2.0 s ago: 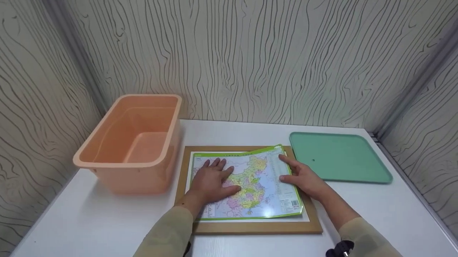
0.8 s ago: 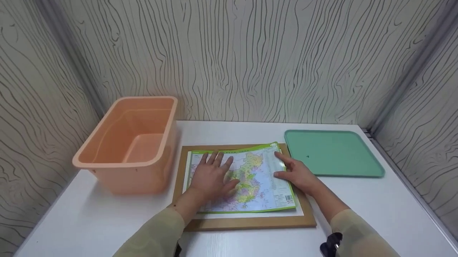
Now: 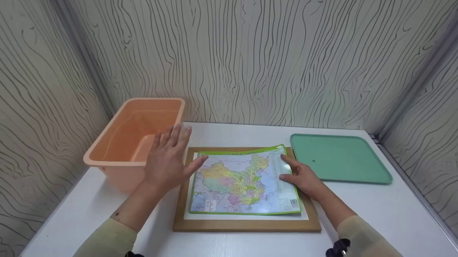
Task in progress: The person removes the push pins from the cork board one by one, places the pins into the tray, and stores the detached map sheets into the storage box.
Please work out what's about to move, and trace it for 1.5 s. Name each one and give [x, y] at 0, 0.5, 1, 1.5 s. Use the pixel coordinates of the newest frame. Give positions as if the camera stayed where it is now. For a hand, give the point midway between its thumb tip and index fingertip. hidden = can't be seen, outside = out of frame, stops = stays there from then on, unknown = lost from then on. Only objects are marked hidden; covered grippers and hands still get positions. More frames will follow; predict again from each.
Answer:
left hand: [204, 149] [168, 160] [153, 164] [151, 165]

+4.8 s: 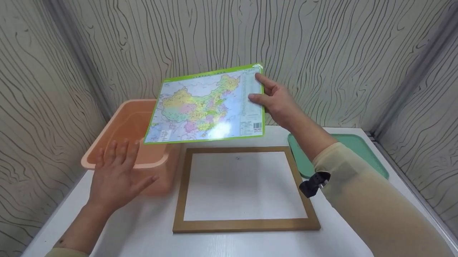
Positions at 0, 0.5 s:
green-bordered map sheet: [208, 107] [209, 117]

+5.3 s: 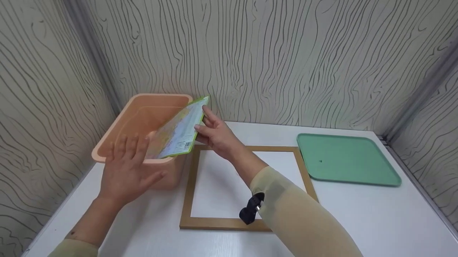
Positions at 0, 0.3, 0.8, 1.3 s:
green-bordered map sheet: [177, 131] [177, 131] [169, 137] [169, 137]

